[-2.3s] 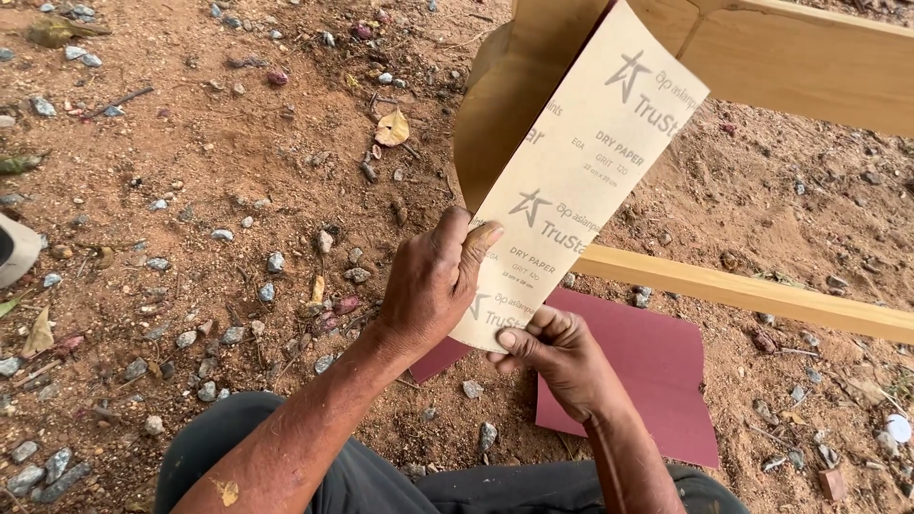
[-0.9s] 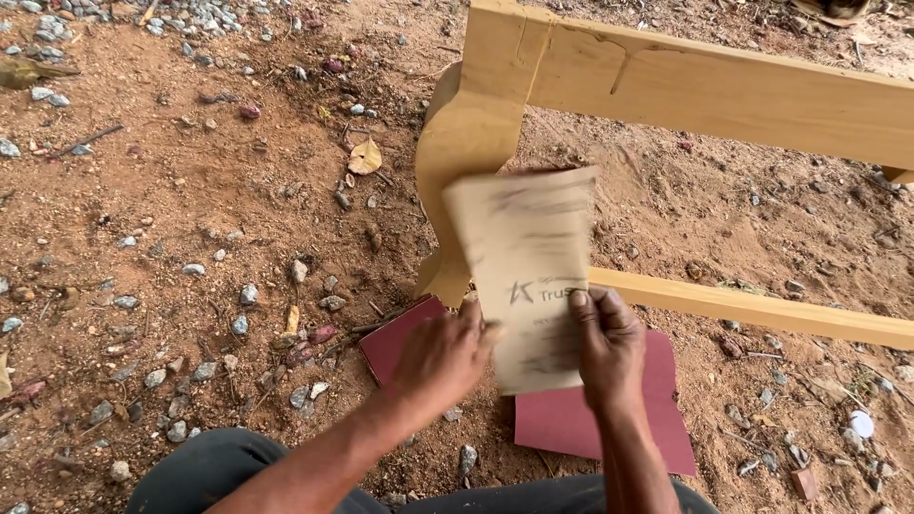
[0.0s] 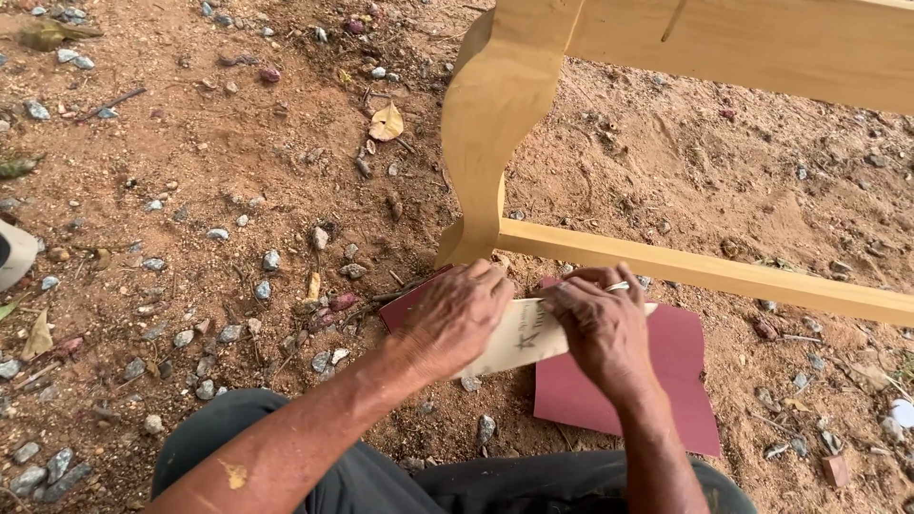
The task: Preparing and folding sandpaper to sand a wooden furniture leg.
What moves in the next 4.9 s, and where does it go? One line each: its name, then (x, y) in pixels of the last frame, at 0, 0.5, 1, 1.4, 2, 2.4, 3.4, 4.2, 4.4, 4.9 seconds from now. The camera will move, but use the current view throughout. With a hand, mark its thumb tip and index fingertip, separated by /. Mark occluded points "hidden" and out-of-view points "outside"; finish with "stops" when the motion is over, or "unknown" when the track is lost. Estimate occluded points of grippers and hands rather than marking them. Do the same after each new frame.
folded sandpaper sheet with beige printed backing: (526, 334) (550, 323) (522, 339) (508, 339) (474, 321) (473, 345) (437, 299) (476, 325) (503, 326) (506, 315)
left hand: (494, 298)/(492, 298) (456, 276)/(453, 282) (510, 301)/(503, 293) (492, 305)/(487, 311) (460, 289)/(446, 298) (481, 308)/(470, 309) (440, 265)/(429, 279) (501, 298)/(498, 297) (495, 289)/(487, 293) (458, 275)/(448, 278)
right hand: (552, 302)/(547, 297) (596, 297)/(590, 295) (538, 311)/(539, 309) (541, 310)/(544, 309) (659, 279)/(654, 285) (506, 314)/(507, 306) (565, 315)/(564, 315) (522, 303)/(523, 306) (552, 299)/(548, 303) (589, 303)/(588, 299)

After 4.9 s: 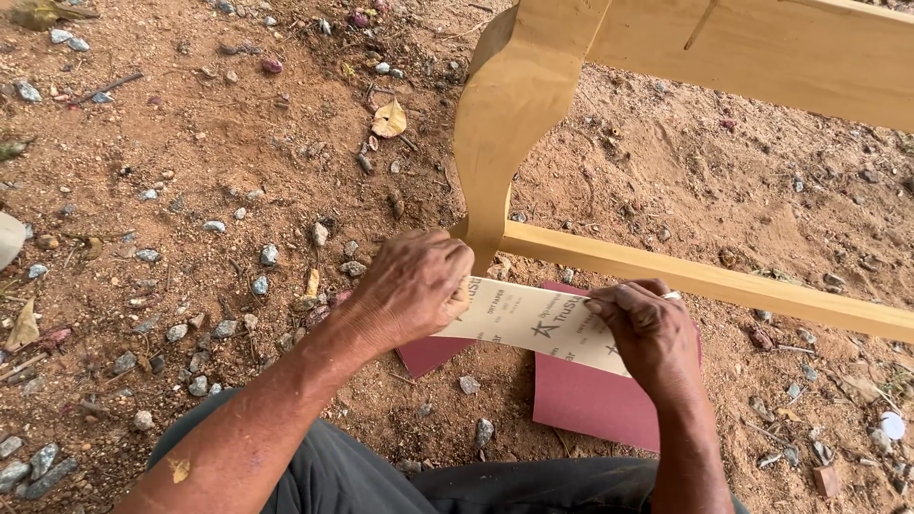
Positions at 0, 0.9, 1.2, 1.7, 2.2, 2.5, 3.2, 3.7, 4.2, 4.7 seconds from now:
folded sandpaper sheet with beige printed backing: (507, 317) (520, 373) (522, 375) (521, 376) (475, 340) (435, 297) (512, 333) (498, 359) (503, 364) (499, 371)
left hand: (460, 275)/(450, 278) (504, 276)/(490, 282) (519, 283)/(505, 284) (526, 273)/(514, 270) (444, 207)/(434, 221) (373, 166)/(367, 184) (597, 475)/(583, 456) (508, 266)/(483, 210) (517, 288)/(514, 282) (531, 290)/(516, 291)
right hand: (591, 307)/(590, 303) (536, 302)/(543, 291) (548, 296)/(565, 284) (539, 285)/(555, 277) (524, 318)/(540, 310) (531, 326)/(544, 316) (579, 299)/(557, 295) (528, 337)/(515, 325) (538, 302)/(558, 283) (544, 301)/(566, 286)

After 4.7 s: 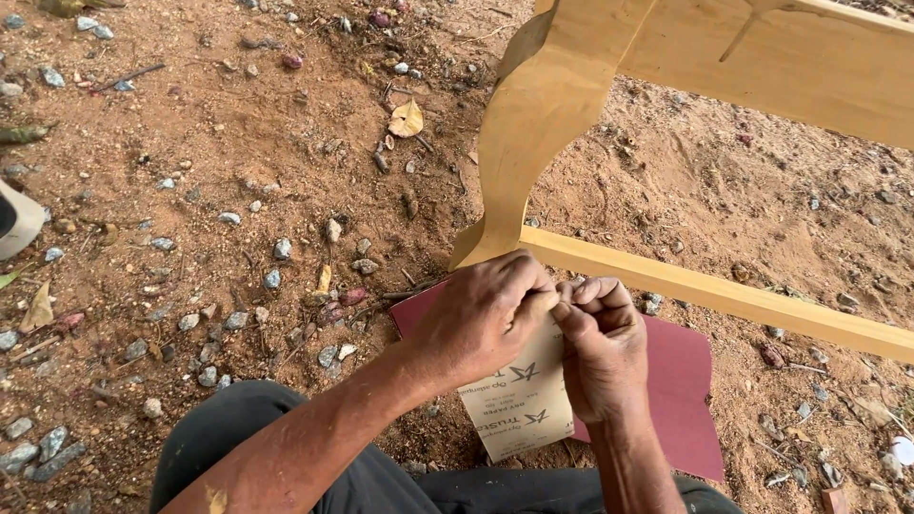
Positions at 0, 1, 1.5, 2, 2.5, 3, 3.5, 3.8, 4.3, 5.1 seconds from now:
folded sandpaper sheet with beige printed backing: (514, 378) (415, 285) (405, 268) (515, 362) (504, 376) (445, 322) (414, 268) (416, 239) (467, 268) (540, 325)
left hand: (549, 298)/(534, 299) (348, 144)/(340, 156) (384, 174)/(382, 189) (537, 299)/(528, 285) (545, 286)/(530, 290) (415, 185)/(406, 198) (336, 140)/(327, 152) (344, 135)/(335, 150) (420, 184)/(408, 201) (590, 412)/(589, 400)
right hand: (560, 309)/(582, 296) (543, 338)/(561, 330) (592, 319)/(598, 314) (558, 304)/(585, 285) (553, 307)/(570, 300) (531, 337)/(552, 326) (577, 325)/(590, 314) (673, 299)/(680, 301) outside/(849, 383) (633, 324)/(583, 335)

